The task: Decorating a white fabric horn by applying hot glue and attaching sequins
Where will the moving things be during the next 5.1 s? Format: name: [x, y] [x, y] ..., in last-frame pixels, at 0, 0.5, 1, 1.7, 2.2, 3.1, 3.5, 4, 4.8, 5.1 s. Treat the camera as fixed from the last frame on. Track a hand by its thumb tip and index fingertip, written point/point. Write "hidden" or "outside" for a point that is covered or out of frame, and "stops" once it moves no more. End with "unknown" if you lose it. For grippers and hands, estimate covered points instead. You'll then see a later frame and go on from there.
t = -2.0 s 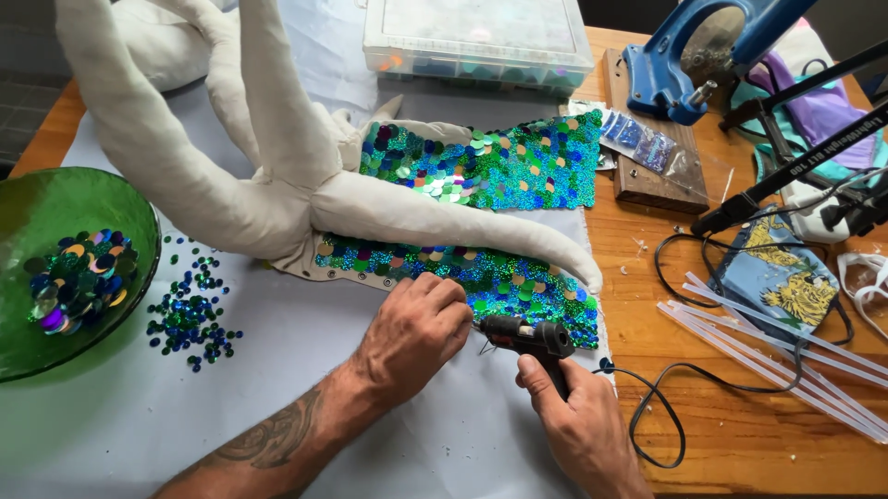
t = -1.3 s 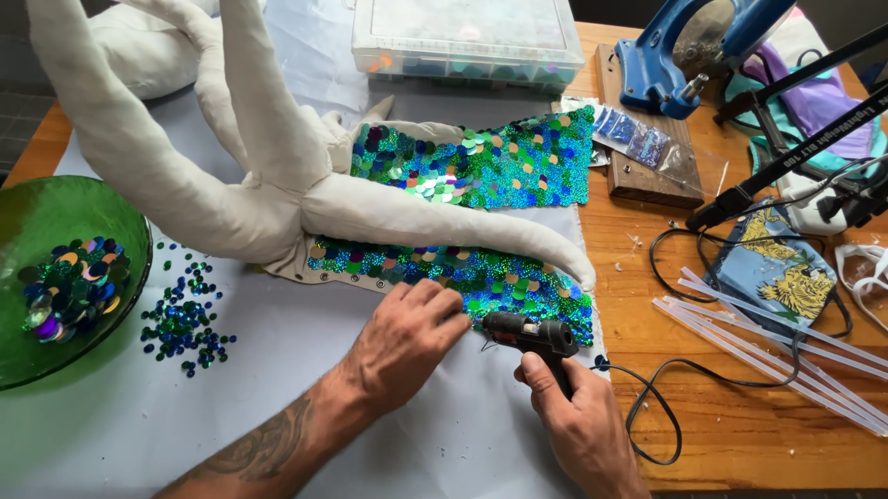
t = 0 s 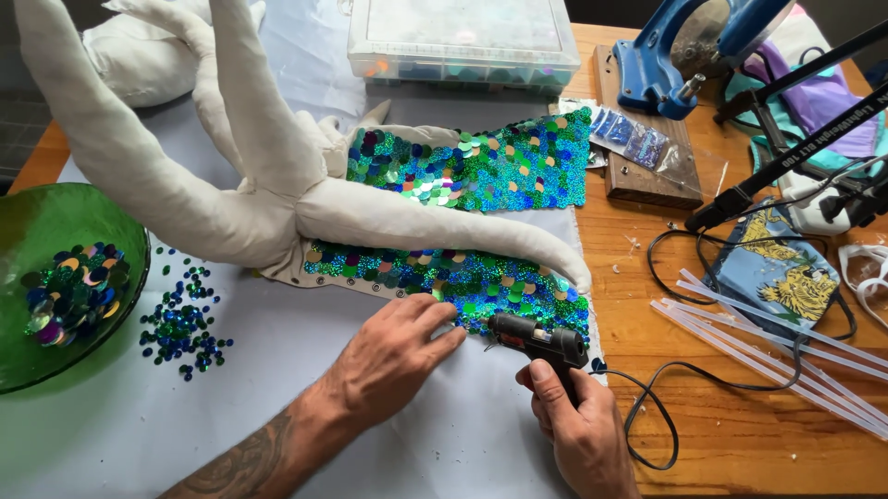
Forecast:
black hot glue gun: [547, 347] [550, 346] [558, 343] [557, 345] [546, 345] [508, 337] stops
small dark shiny sequin: hidden hidden hidden hidden [280, 322] [449, 322] [448, 322] hidden hidden hidden
left hand: [438, 336]/[459, 330] [356, 321]/[349, 320] [200, 348]/[204, 339] [204, 341]/[218, 323] [271, 345]/[277, 323] [433, 327]/[445, 321] [433, 328]/[449, 316] [437, 332]/[443, 283] [428, 319]/[432, 279] [437, 316]/[446, 282]
right hand: [537, 365]/[518, 390] [543, 368]/[520, 385] [550, 363]/[534, 372] [549, 361]/[536, 377] [542, 371]/[527, 379] [500, 355]/[495, 390] stops

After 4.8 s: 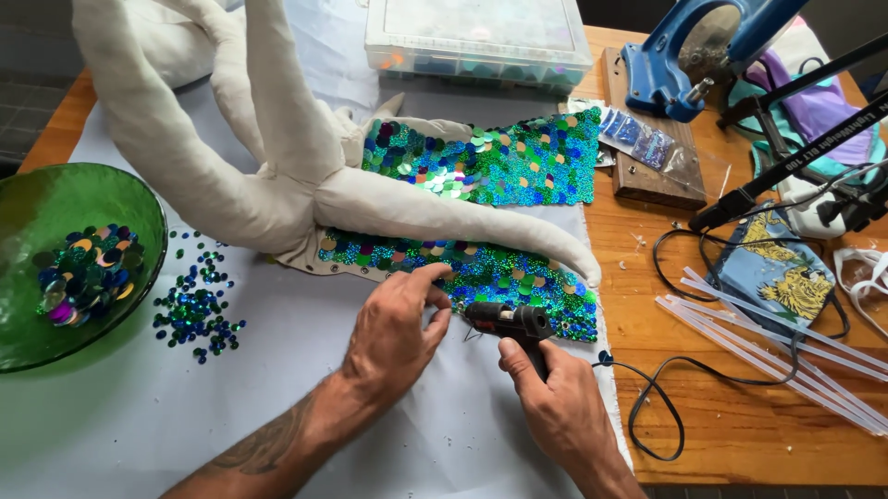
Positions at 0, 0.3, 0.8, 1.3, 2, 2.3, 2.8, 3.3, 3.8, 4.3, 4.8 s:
black hot glue gun: [515, 323] [516, 323] [520, 323] [529, 326] [541, 333] [541, 333] [542, 336] [550, 336] stops
left hand: [442, 306]/[448, 267] [451, 303]/[462, 270] [450, 304]/[461, 270] [440, 312]/[468, 279] [443, 326]/[464, 292] [416, 327]/[452, 281] [404, 349]/[435, 267] [242, 296]/[233, 295] [209, 324]/[249, 314] [235, 322]/[242, 300] [237, 313]/[247, 318]
right hand: [507, 342]/[503, 374] [508, 342]/[504, 375] [511, 341]/[506, 375] [523, 343]/[511, 376] [532, 352]/[516, 379] [533, 352]/[516, 379] [534, 355]/[516, 382] [547, 359]/[528, 372] [548, 354]/[538, 374] [543, 352]/[527, 369] [545, 356]/[530, 368]

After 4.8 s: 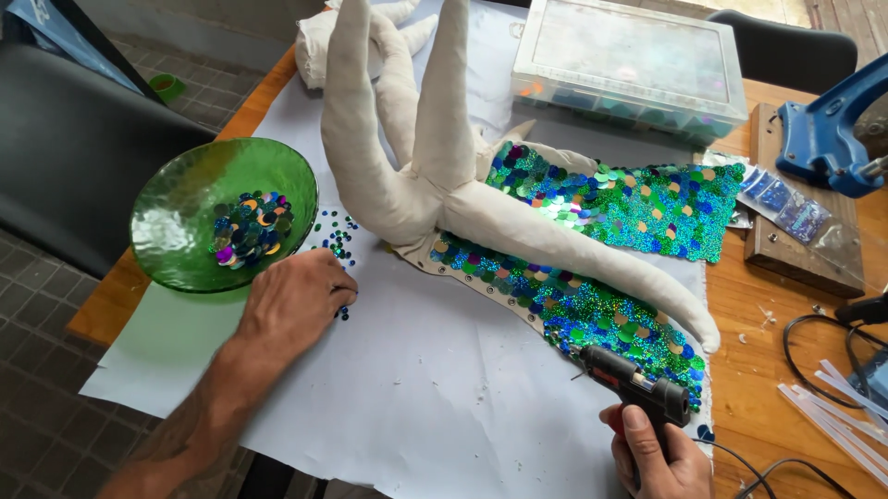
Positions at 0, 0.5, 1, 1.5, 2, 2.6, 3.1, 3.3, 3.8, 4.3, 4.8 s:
black hot glue gun: [641, 388] [643, 387] [645, 390] [626, 375] [620, 371] [631, 376] [652, 390] stops
left hand: [348, 291]/[355, 298] [339, 269]/[350, 272] [334, 260]/[343, 272] [555, 328]/[557, 336] [557, 340]/[552, 342] [563, 343]/[563, 343] [524, 341]/[544, 347] [526, 345]/[550, 346] [531, 342]/[548, 351] [524, 351]/[534, 373] [525, 351]/[536, 371]
right hand: [632, 409]/[611, 418] [633, 406]/[610, 418] [638, 413]/[607, 423] [616, 389]/[597, 424] [609, 386]/[597, 424] [622, 390]/[600, 422] [644, 412]/[608, 424] stops

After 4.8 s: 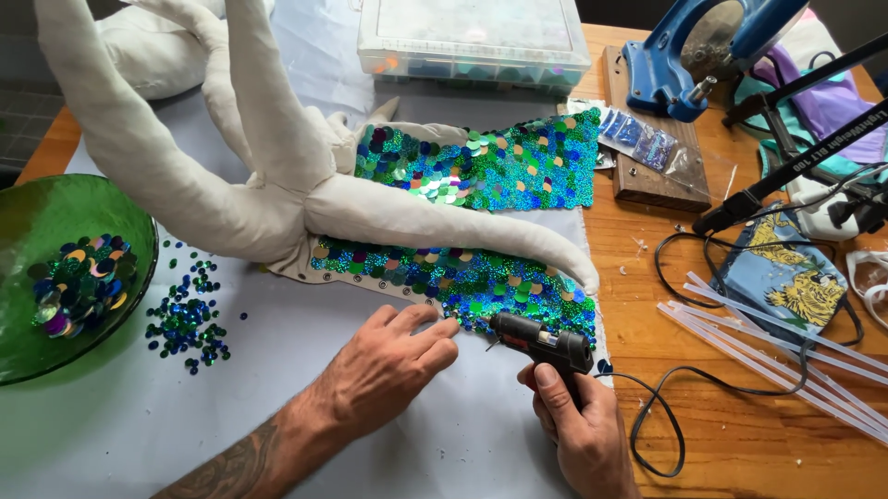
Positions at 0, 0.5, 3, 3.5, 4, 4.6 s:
black hot glue gun: [548, 347] [546, 344] [487, 302] [515, 283] [428, 424] [406, 416]
left hand: [422, 339]/[435, 356] [450, 338]/[443, 322] unknown
right hand: [544, 370]/[520, 388] [543, 368]/[519, 387] [481, 333]/[457, 324] [504, 314]/[495, 289] [457, 421]/[438, 383] [464, 391]/[460, 328]

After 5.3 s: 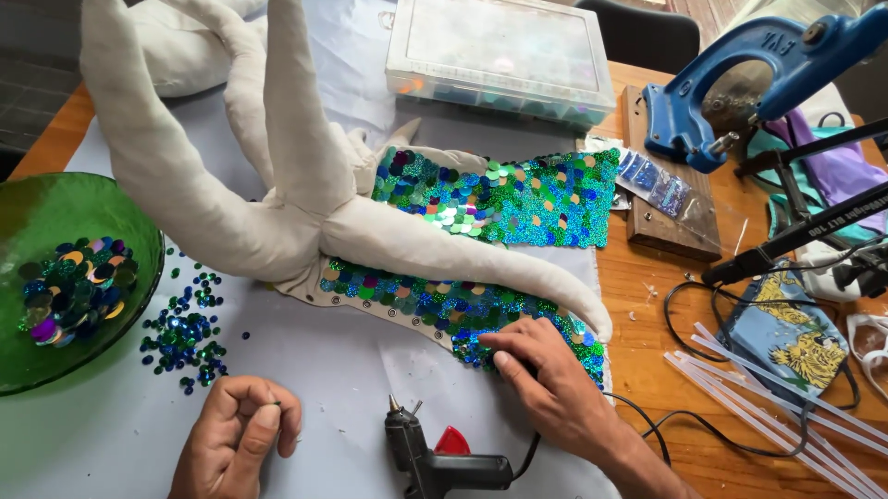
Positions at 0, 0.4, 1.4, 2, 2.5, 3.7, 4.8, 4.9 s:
left hand: [268, 405]/[273, 413] [281, 406]/[288, 407] [371, 497]/[349, 493] [319, 412]/[322, 407] [312, 392]/[295, 398] outside [386, 471]/[368, 463] [409, 443]/[392, 433]
right hand: [498, 355]/[478, 342] [535, 362]/[542, 364] [386, 495]/[387, 476] [395, 468]/[417, 454] [347, 465]/[365, 459] outside [497, 435]/[523, 437] [505, 391]/[512, 394]

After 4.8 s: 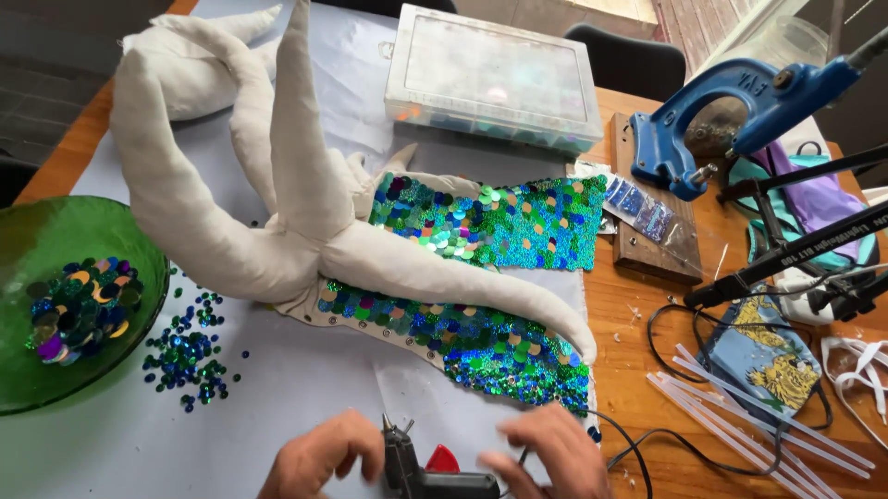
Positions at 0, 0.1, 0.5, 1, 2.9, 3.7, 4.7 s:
black hot glue gun: [420, 478] [420, 478] [420, 478] [420, 478] [559, 393] [490, 349] [512, 359]
left hand: [378, 483]/[361, 475] [401, 458]/[385, 448] [396, 409]/[391, 381] [375, 413]/[371, 391] [237, 370]/[236, 383] [428, 345]/[429, 339] [418, 351]/[435, 345]
right hand: [484, 451]/[508, 454] [493, 409]/[499, 412] [461, 367]/[462, 363] [465, 349]/[469, 352] [544, 414]/[542, 399] [488, 357]/[493, 407] [506, 371]/[518, 423]

